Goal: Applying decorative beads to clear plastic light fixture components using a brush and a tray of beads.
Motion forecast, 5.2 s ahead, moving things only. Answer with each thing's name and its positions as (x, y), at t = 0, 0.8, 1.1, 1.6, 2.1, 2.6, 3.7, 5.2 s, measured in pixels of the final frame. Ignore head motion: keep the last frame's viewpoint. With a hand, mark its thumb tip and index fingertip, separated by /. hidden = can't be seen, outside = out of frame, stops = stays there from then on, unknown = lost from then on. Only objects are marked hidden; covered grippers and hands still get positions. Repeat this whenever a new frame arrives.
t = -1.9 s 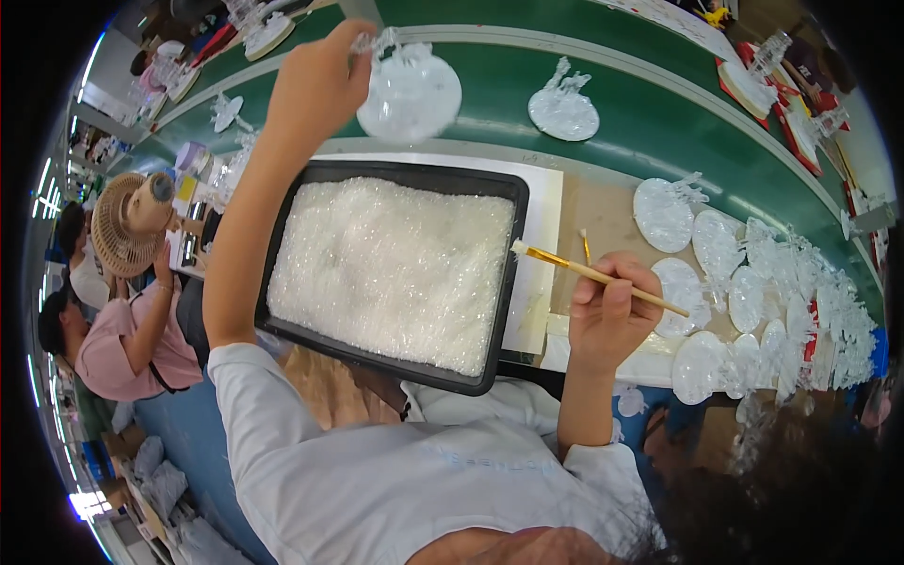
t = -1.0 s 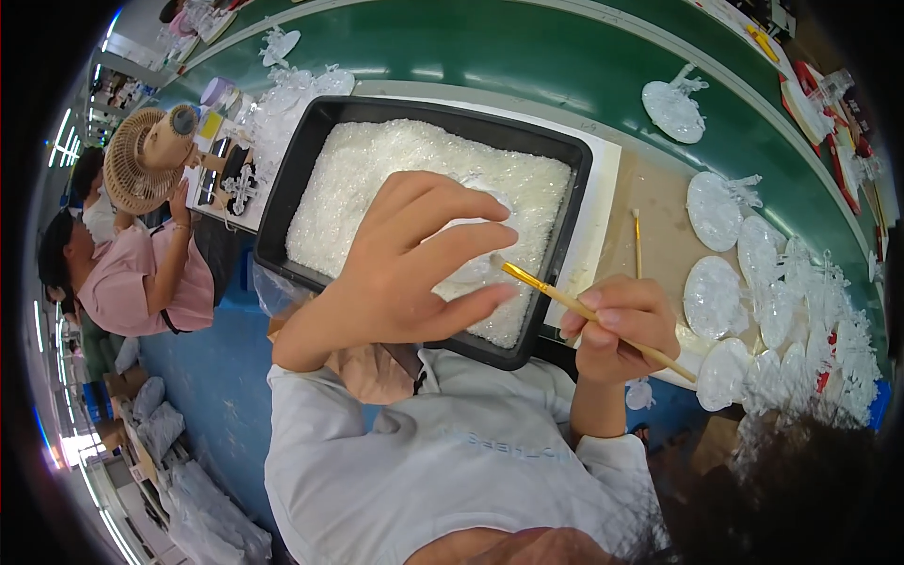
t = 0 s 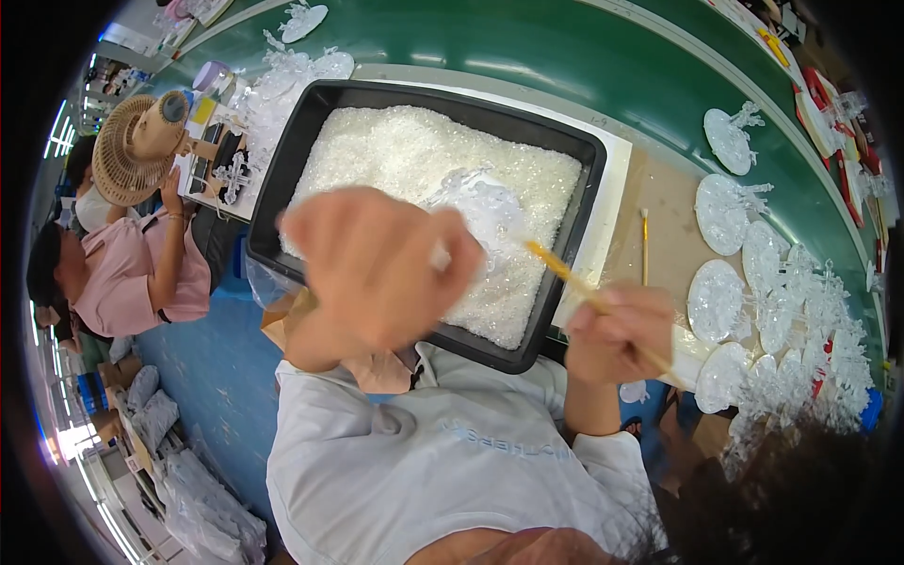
wooden paintbrush with gold ferrule: (600, 304) (561, 177) (476, 183) (491, 184) (504, 192) (500, 234) (521, 258) (538, 223)
clear plastic ornament with round base: (477, 212) (477, 212) (474, 227) (471, 227) (465, 236) (469, 221) (415, 205) (408, 190)
left hand: (423, 207)/(433, 202) (542, 325)/(523, 319) (364, 169)/(373, 124) (392, 204)/(429, 160) (388, 241)/(404, 187) (404, 254)/(395, 203) (321, 173)/(367, 129) (296, 205)/(335, 119)
right hand: (610, 330)/(622, 302) (556, 190)/(529, 154) (480, 193)/(489, 177) (502, 186)/(517, 186) (508, 221)/(483, 166) (506, 236)/(521, 214) (499, 200)/(506, 226) (501, 162)/(523, 204)

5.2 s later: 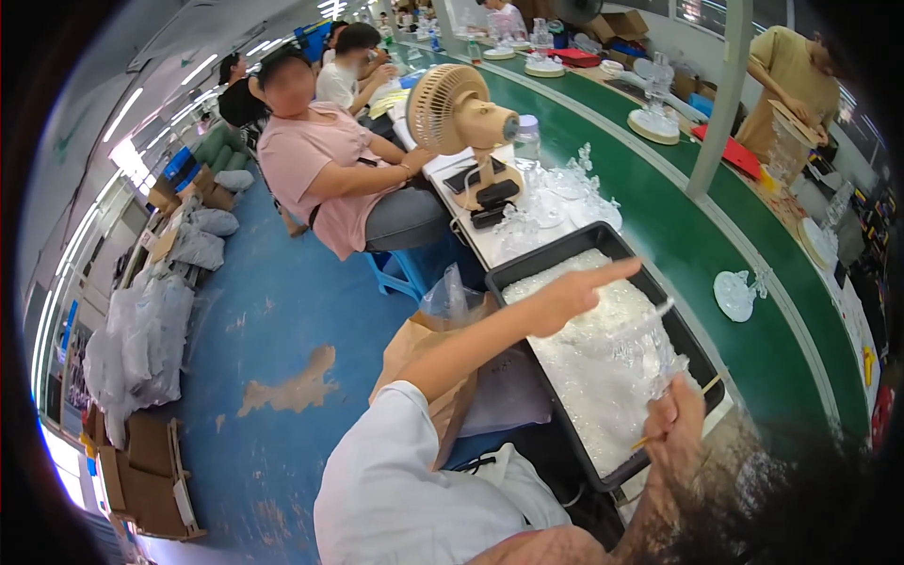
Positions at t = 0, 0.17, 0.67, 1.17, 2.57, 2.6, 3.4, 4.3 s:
wooden paintbrush with gold ferrule: (678, 411) (743, 355) (663, 228) (762, 241) (678, 388) (685, 385) (626, 392) (696, 381)
clear plastic ornament with round base: (636, 346) (690, 298) (662, 261) (652, 263) stops
clear plastic ornament with round base: (736, 294) (736, 294) (736, 294) (736, 294) (647, 393) (648, 391) (620, 376) (651, 367)
left hand: (603, 305)/(637, 276) (639, 292)/(648, 285) (610, 322)/(610, 320) (605, 333)/(624, 318) (599, 379)/(641, 341) (594, 377)/(637, 340) (592, 383)/(613, 353) (594, 355)/(612, 322)
right hand: (685, 368)/(679, 396) (733, 316)/(721, 346) (670, 250)/(671, 249) (761, 265)/(765, 256) (676, 397)/(684, 374) (677, 401)/(684, 373) (641, 393)/(644, 372) (674, 365)/(672, 358)

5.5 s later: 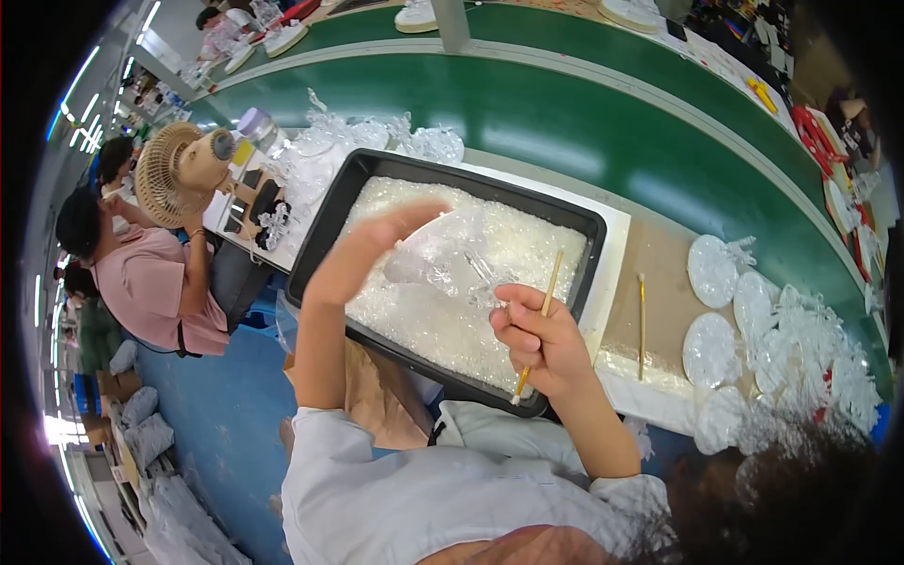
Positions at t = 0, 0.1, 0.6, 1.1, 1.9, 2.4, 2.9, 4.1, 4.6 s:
wooden paintbrush with gold ferrule: (540, 322) (541, 323) (550, 296) (542, 302) (562, 293) (559, 296) hidden (587, 300) (558, 309)
clear plastic ornament with round base: (445, 257) (456, 255) (465, 248) (444, 256) (461, 255) (459, 269) (514, 227) (469, 255) (478, 236)
left hand: (410, 233)/(436, 215) (410, 236)/(433, 218) (353, 228)/(386, 177) (370, 216)/(403, 176) (384, 233)/(411, 182) (404, 224)/(414, 179) (377, 239)/(374, 252) (447, 191)/(446, 161) (471, 212)/(468, 186)
right hand: (514, 307)/(498, 287) (512, 307)/(497, 283) (514, 284)/(518, 279) (510, 294)/(528, 297) (519, 279)/(542, 302) (521, 280)/(544, 304) (568, 241)/(561, 216) (661, 309)/(612, 267) (533, 324)/(551, 303)

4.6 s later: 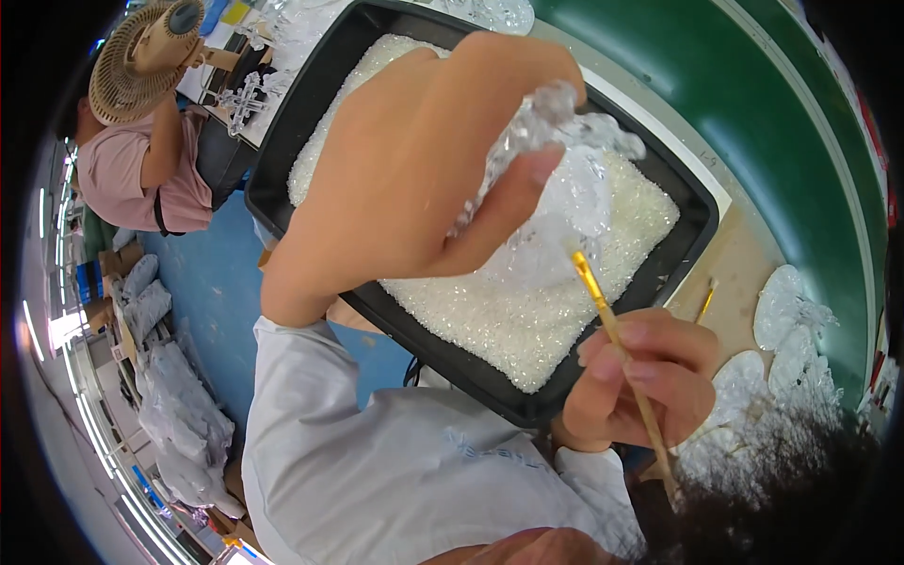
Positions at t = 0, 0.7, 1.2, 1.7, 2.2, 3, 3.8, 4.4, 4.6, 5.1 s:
wooden paintbrush with gold ferrule: (626, 367) (623, 400) (625, 382) (623, 374) (620, 371) (642, 374) (641, 369) (635, 360) (626, 358) (622, 356)
clear plastic ornament with round base: (544, 205) (559, 177) (579, 189) (597, 197) (594, 198) (587, 200) (599, 211) (579, 229) (585, 239) (580, 259)
left hand: (540, 144)/(550, 92) (534, 264)/(519, 192) (574, 295)/(520, 193) (572, 295)/(602, 169) (569, 299)/(609, 173) (574, 325)/(553, 171) (564, 304)/(611, 167) (572, 302)/(489, 190) (565, 309)/(558, 154) (569, 299)/(536, 163)
right hand: (578, 360)/(621, 365) (575, 352)/(604, 347) (584, 345)/(625, 339) (588, 339)/(624, 334) (584, 339)/(625, 338) (603, 335)/(638, 336) (602, 321)/(625, 328) (595, 310)/(626, 319) (587, 307)/(617, 317) (584, 302)/(607, 310)

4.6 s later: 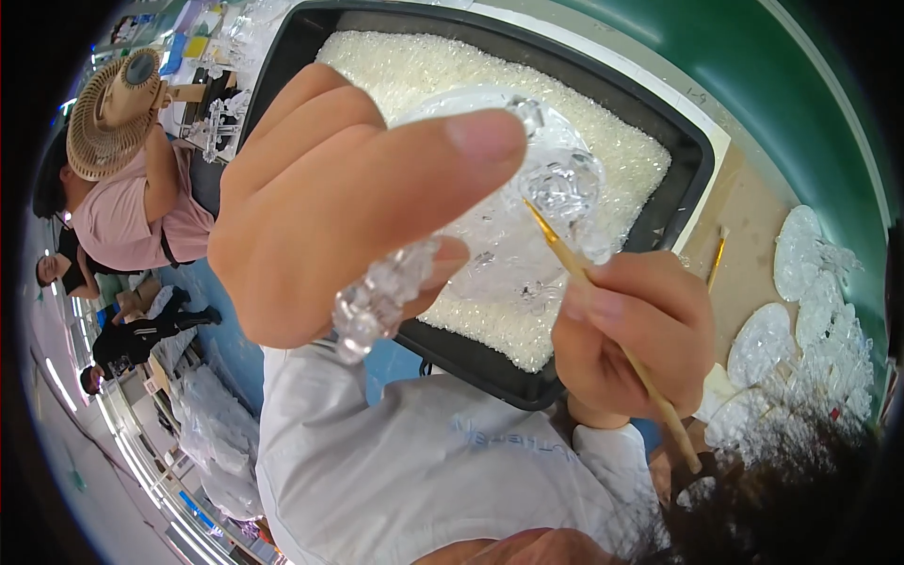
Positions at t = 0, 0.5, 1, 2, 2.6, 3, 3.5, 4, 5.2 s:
wooden paintbrush with gold ferrule: (610, 332) (607, 330) (581, 320) (624, 374) (619, 375) (616, 371) (610, 357) (618, 363) (617, 366)
clear plastic ornament with round base: (511, 198) (518, 223) (503, 226) (502, 196) (478, 185) (476, 184) (479, 184) (487, 189) (483, 192)
left hand: (509, 285)/(451, 106) (515, 272)/(445, 124) (478, 262)/(394, 129) (484, 332)/(428, 141) (482, 313)/(452, 94) (484, 331)/(393, 140) (471, 345)/(356, 174) (459, 357)/(399, 139) (458, 364)/(346, 207)
right hand: (562, 277)/(589, 285) (559, 271)/(577, 279) (543, 275)/(573, 285) (554, 355)/(600, 379) (574, 333)/(610, 322) (578, 331)/(605, 323) (576, 323)/(598, 320) (570, 323)/(598, 313) (577, 330)/(600, 324)

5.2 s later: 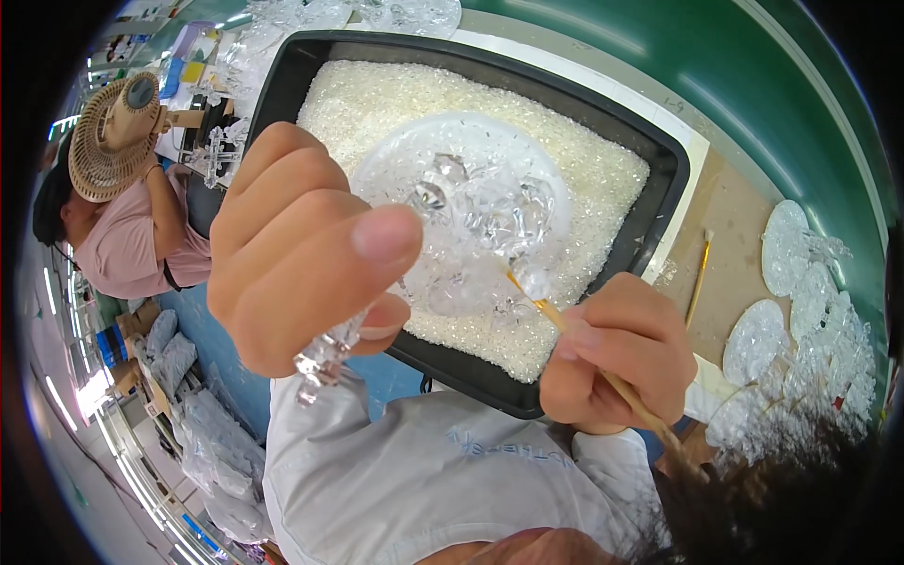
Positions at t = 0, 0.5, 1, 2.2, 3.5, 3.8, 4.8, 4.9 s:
wooden paintbrush with gold ferrule: (600, 367) (630, 367) (630, 375) (637, 372) (632, 370) (632, 372) (642, 372) (643, 372)
clear plastic ornament with round base: (463, 216) (472, 216) (467, 216) (459, 212) (404, 225) (408, 228) (447, 276) (450, 279)
left hand: (447, 365)/(346, 233) (399, 319)/(336, 166) (338, 291)/(256, 134) (296, 272)/(209, 139) (195, 217)/(249, 178) (209, 251)/(231, 245) (298, 397)/(213, 337) (307, 396)/(219, 341)
right hand: (562, 336)/(581, 329) (596, 332)/(621, 328) (575, 340)/(602, 332) (596, 328)/(616, 329) (575, 330)/(613, 341) (578, 331)/(616, 342) (565, 363)/(642, 362) (563, 365)/(637, 364)

